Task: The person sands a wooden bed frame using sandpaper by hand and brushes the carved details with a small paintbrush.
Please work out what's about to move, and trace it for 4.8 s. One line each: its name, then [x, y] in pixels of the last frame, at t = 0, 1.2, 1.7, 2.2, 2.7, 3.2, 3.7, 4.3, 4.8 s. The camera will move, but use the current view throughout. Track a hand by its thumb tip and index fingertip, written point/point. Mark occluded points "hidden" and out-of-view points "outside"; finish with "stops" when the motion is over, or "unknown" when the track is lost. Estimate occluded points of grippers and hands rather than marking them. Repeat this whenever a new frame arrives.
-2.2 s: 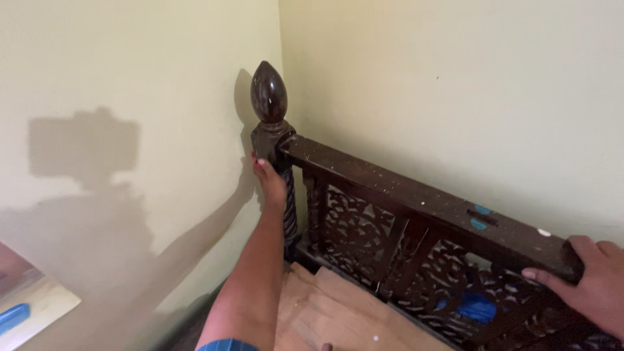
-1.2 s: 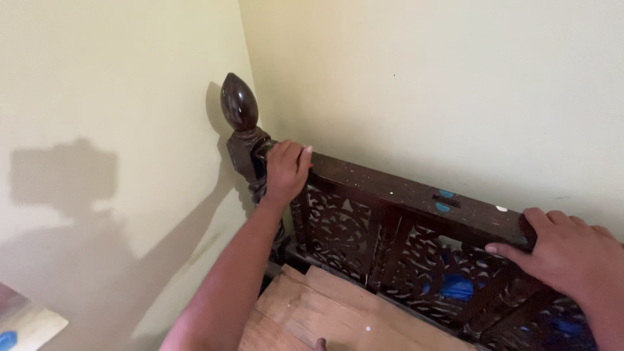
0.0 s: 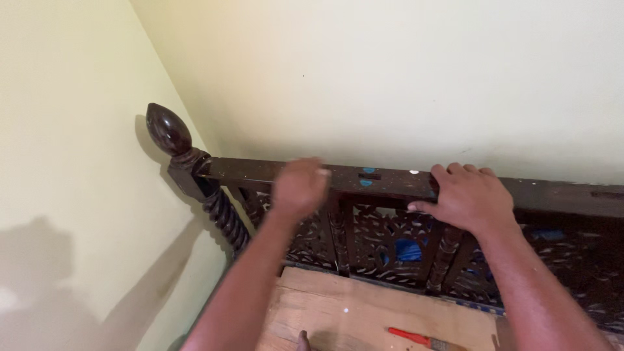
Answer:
red patterned piece of sandpaper: hidden hidden [420, 219] [428, 213] outside outside [615, 234] outside outside
left hand: [322, 169]/[317, 163] [447, 175]/[425, 149] [367, 170]/[352, 161] [364, 172]/[349, 162] [363, 169]/[348, 164] [362, 170]/[347, 164] [357, 167]/[343, 163] [357, 169]/[343, 165] [354, 172]/[338, 162]
right hand: [412, 210]/[442, 177] [412, 200]/[427, 139] [434, 201]/[408, 179] [437, 208]/[436, 194] outside outside outside outside outside

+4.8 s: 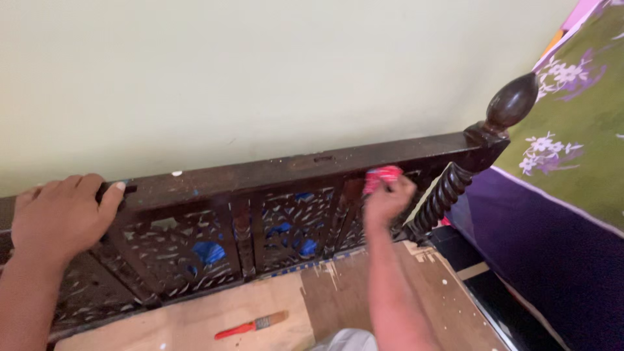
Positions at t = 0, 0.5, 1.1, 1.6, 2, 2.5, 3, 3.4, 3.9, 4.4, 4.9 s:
red patterned piece of sandpaper: [382, 177] [412, 164] [455, 160] [368, 178] [298, 185] [217, 207] [83, 205] [211, 191] [161, 209] [38, 233] [84, 214]
left hand: [112, 187]/[88, 180] [111, 186]/[96, 188] [115, 184]/[103, 199] [114, 185]/[91, 187] [117, 183]/[96, 175] [110, 187]/[93, 180] outside outside outside outside [68, 219]/[62, 190]
right hand: [382, 179]/[385, 173] [405, 165]/[407, 163] [453, 162]/[455, 162] [359, 175]/[365, 170] [291, 184]/[297, 179] [227, 208]/[219, 195] [100, 211]/[73, 189] [229, 191]/[206, 179] [149, 212]/[140, 168] [72, 242]/outside [119, 245]/[76, 157]

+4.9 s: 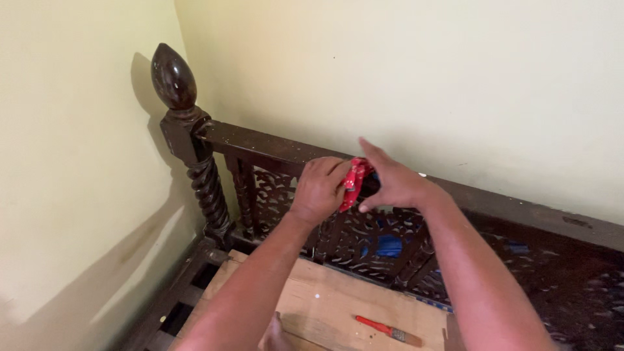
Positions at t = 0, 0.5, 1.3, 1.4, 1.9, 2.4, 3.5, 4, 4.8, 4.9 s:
red patterned piece of sandpaper: [354, 182] [362, 178] [291, 173] [298, 174] [230, 164] [239, 198] [243, 214] [238, 198] [254, 232] [255, 227]
left hand: [343, 181]/[351, 161] [359, 190]/[354, 164] [311, 178]/[283, 169] [315, 181]/[293, 165] [228, 156]/[224, 157] [238, 201]/[236, 197] [242, 214]/[233, 207] [232, 204]/[221, 190] [252, 225]/[245, 223] [255, 226]/[249, 224]
right hand: [363, 215]/[364, 141] [373, 215]/[378, 158] stops

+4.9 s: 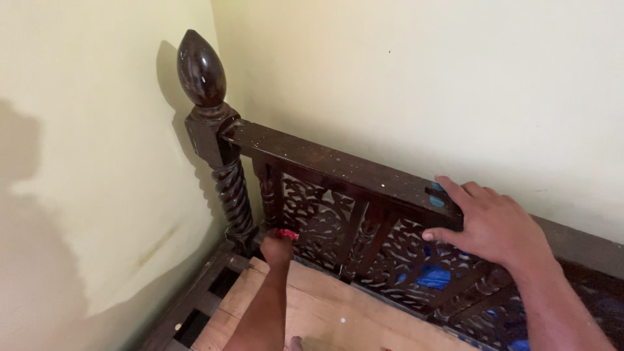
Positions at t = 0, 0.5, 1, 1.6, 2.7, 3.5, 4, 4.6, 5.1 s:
red patterned piece of sandpaper: [287, 235] [292, 237] [300, 242] [289, 237] [299, 231] [309, 239] [304, 239] [302, 237] [309, 239]
left hand: [287, 235]/[281, 232] [286, 238]/[284, 235] [297, 240]/[293, 240] [297, 239]/[291, 243] [304, 234]/[301, 233] [317, 241]/[316, 237] [304, 243]/[299, 238] [304, 238]/[301, 236] [316, 245]/[309, 234]

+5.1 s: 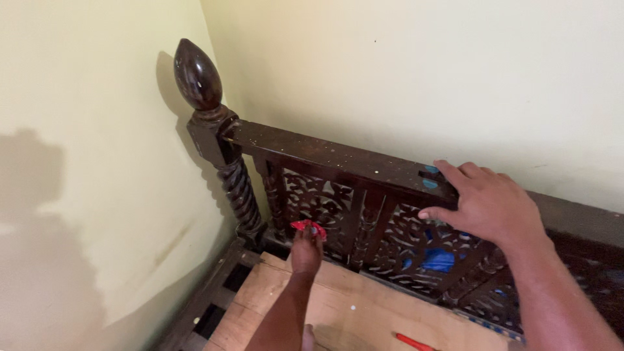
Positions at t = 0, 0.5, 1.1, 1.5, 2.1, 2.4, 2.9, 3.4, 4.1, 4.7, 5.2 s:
red patterned piece of sandpaper: [309, 228] [317, 192] [311, 169] [332, 161] [389, 162] [270, 148] [422, 162] [407, 177] [327, 136] [616, 219] [442, 172]
left hand: [316, 234]/[309, 224] [321, 196]/[318, 190] [304, 168]/[303, 162] [350, 169]/[353, 158] [411, 175]/[416, 147] [295, 143]/[296, 131] [411, 174]/[429, 125] [414, 149]/[407, 112] [311, 138]/[307, 137] [314, 140]/[308, 136] [391, 163]/[379, 158]
right hand: [424, 218]/[443, 163] [419, 216]/[440, 160] [418, 218]/[438, 162] [421, 219]/[447, 160] [417, 223]/[444, 163] [415, 222]/[438, 162] [414, 218]/[436, 142] [413, 185]/[410, 166] [302, 191]/[324, 141] [550, 247]/[587, 208] [400, 219]/[435, 168]

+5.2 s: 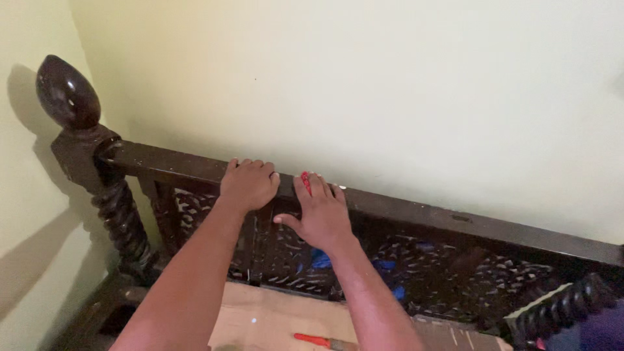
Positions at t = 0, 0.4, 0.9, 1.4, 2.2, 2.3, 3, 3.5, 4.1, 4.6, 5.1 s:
red patterned piece of sandpaper: [307, 182] [500, 224] [369, 192] [481, 229] [507, 248] [518, 243] [420, 198] [377, 204] [284, 181] hidden hidden
left hand: [273, 180]/[267, 177] [272, 179]/[266, 173] [267, 178]/[262, 172] [266, 177]/[259, 172] [263, 179]/[254, 177] [262, 178]/[252, 178] [261, 173]/[251, 170] [272, 181]/[265, 174] [269, 182]/[262, 178] [261, 177]/[257, 182] [247, 171]/[239, 167]
right hand: [278, 222]/[303, 180] [469, 230]/[487, 216] [342, 218]/[359, 190] [451, 232]/[476, 219] [492, 266]/[502, 246] [502, 267]/[508, 246] [384, 216]/[412, 190] [347, 230]/[367, 197] [269, 225]/[280, 177] [282, 190]/[275, 162] [395, 221]/[410, 199]

